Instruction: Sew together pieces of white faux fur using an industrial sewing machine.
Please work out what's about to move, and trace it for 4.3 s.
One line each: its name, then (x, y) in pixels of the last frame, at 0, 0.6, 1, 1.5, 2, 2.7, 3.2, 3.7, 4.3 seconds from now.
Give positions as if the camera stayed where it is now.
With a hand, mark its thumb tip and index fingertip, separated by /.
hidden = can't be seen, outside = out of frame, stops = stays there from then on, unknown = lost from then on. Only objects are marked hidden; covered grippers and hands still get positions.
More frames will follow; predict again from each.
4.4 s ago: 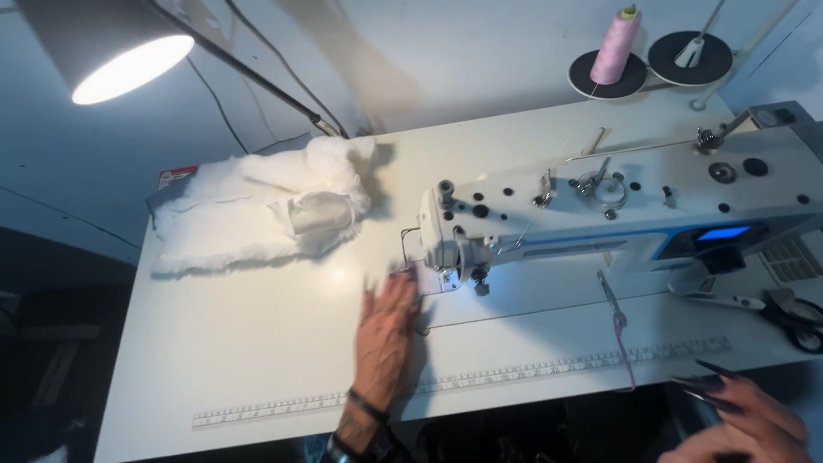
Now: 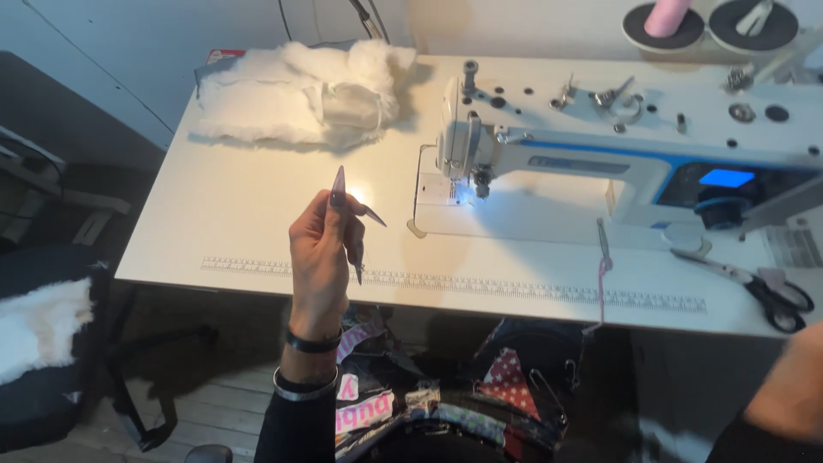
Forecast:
left hand: (336, 194)/(363, 214) (326, 196)/(353, 213) (354, 218)/(325, 202) (442, 222)/(433, 237) (421, 223)/(405, 245) (373, 329)/(352, 333) (447, 320)/(437, 273) (459, 298)/(463, 250) (301, 240)/(300, 213)
right hand: (761, 324)/(757, 308) (461, 221)/(485, 241) (471, 258)/(495, 280) (510, 299)/(514, 305) (487, 250)/(483, 232) (423, 348)/(419, 306) (645, 360)/(657, 346) (748, 345)/(735, 312) (434, 279)/(431, 240)

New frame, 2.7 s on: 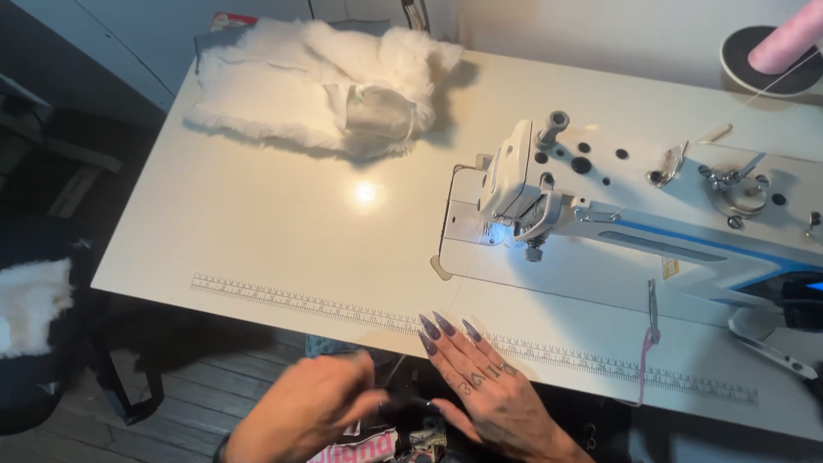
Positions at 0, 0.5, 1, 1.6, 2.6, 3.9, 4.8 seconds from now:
white faux fur piece: (319, 90) (319, 90) (319, 90) (319, 90) (319, 90) (313, 217) (351, 213)
left hand: (381, 387)/(357, 388) (463, 370)/(457, 318) (484, 363)/(495, 312) (304, 273)/(305, 242) (170, 158)/(146, 110) (132, 162)/(185, 139) (161, 138)/(175, 0)
right hand: (435, 401)/(433, 353) (678, 435)/(695, 423) (792, 425)/(786, 390) (455, 332)/(456, 286) (359, 195)/(357, 124) (286, 270)/(303, 202) (314, 100)/(317, 87)

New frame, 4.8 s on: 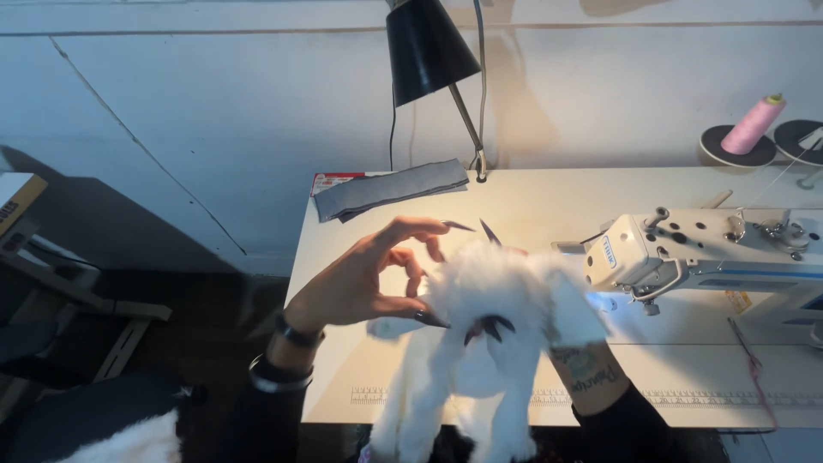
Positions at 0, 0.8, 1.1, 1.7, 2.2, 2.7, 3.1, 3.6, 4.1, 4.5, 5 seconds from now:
white faux fur piece: (478, 337) (404, 307) (441, 326) (430, 406) (410, 396) (405, 328) (373, 365) (376, 402) (411, 373) (350, 353) (396, 442)
left hand: (434, 318)/(450, 221) (395, 232)/(377, 187) (416, 285)/(409, 237) (310, 419)/(310, 379) (323, 356)/(329, 342) (291, 257)/(304, 228) (322, 300)/(332, 262) (368, 376)/(382, 298) (370, 327)/(385, 321) (442, 240)/(431, 248) (358, 420)/(369, 426)
right hand: (491, 260)/(479, 246) (472, 312)/(497, 268) (467, 333)/(467, 308) (443, 431)/(482, 388) (412, 371)/(406, 308) (438, 191)/(424, 169) (391, 304)/(389, 289) (396, 367)/(390, 346) (481, 425)/(496, 313) outside/(447, 437) (489, 366)/(498, 315)

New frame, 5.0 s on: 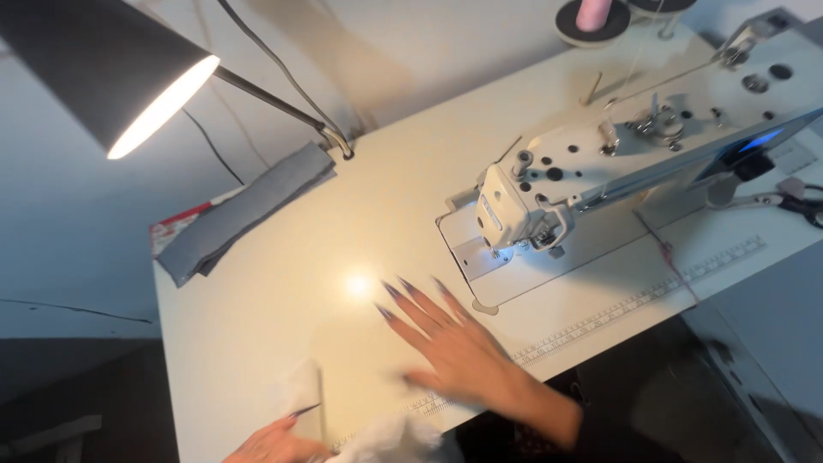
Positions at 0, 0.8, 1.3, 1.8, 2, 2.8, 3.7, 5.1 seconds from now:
white faux fur piece: (373, 435) (410, 316) (425, 371) (393, 367) (390, 367) (400, 377) (432, 365) (479, 346)
left hand: (309, 461)/(325, 457) (390, 274)/(397, 247) (390, 355)/(393, 332) (389, 367)/(390, 351) (385, 365)/(387, 358) (391, 371)/(388, 364) (420, 356)/(426, 341) (477, 254)/(466, 252)
right hand: (392, 368)/(385, 306) (406, 330)/(462, 278) (483, 350)/(486, 336) (420, 385)/(437, 363) (428, 381)/(434, 370) (426, 401)/(444, 364) (456, 372)/(464, 340) (510, 294)/(512, 299)

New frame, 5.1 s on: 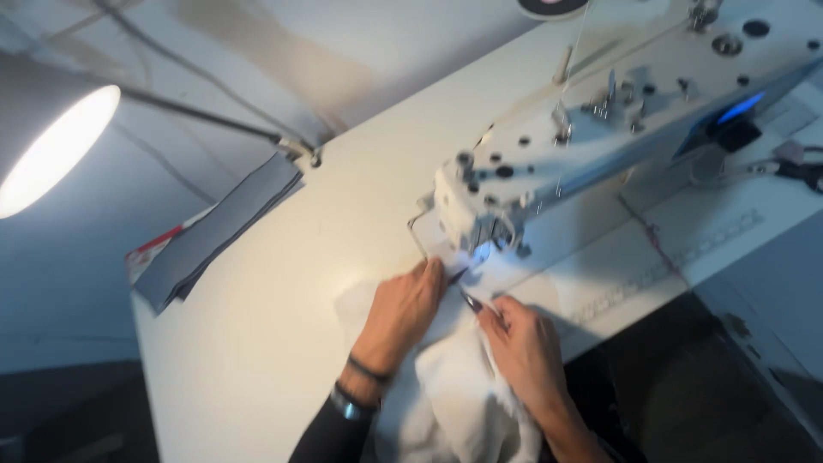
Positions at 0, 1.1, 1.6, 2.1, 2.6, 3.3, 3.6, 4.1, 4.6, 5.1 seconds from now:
white faux fur piece: (450, 379) (464, 370) (465, 372) (469, 372) (471, 365) (455, 353) (449, 358) (446, 350) (443, 354) (439, 350)
left hand: (442, 281)/(431, 278) (444, 269)/(432, 252) (446, 271)/(437, 253) (446, 273)/(437, 257) (466, 375)/(469, 332) (445, 435)/(436, 429) (413, 391)/(414, 392) (491, 403)/(496, 376) (507, 401)/(515, 391) (494, 410)/(498, 390)
right hand: (483, 318)/(487, 322) (500, 304)/(507, 284) (493, 305)/(501, 324) (497, 302)/(504, 313) (532, 325)/(543, 298) (535, 406)/(542, 367) (524, 426)/(558, 388) (576, 377)/(585, 336) (494, 315)/(488, 280) (503, 338)/(495, 318)

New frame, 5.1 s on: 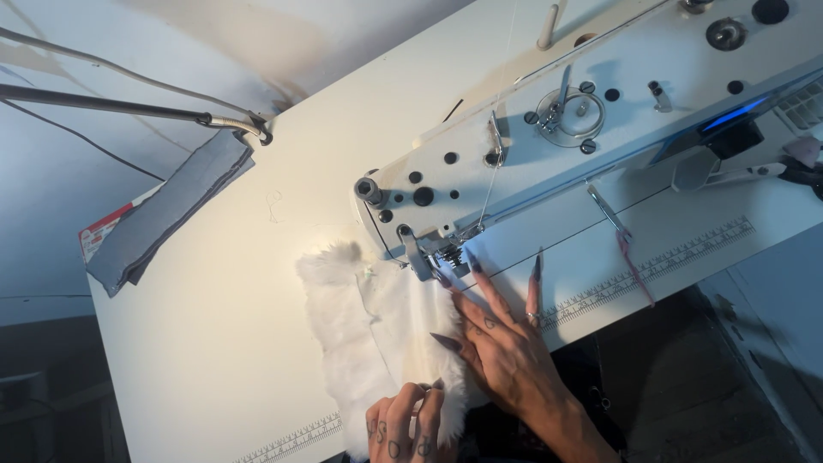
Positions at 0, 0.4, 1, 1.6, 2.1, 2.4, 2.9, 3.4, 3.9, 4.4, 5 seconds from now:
white faux fur piece: (386, 345) (387, 348) (415, 350) (403, 351) (404, 349) (408, 347) (414, 348) (407, 347) (411, 365) stops
left hand: (440, 406)/(443, 388) (451, 416)/(446, 400) (427, 331)/(426, 299) (425, 331)/(420, 293) (422, 334)/(420, 293) (428, 331)/(432, 294) (428, 330)/(435, 306) (429, 331)/(428, 309) (434, 335)/(436, 315) (431, 328)/(435, 306) (428, 318)/(435, 295)
right hand: (452, 336)/(449, 310) (445, 346)/(446, 322) (474, 325)/(472, 309) (431, 325)/(450, 271) (432, 338)/(456, 311) (441, 343)/(455, 322) (445, 345)/(455, 325) (457, 342)/(459, 319) (454, 352)/(466, 334) (451, 351)/(460, 332) (451, 340)/(457, 320)

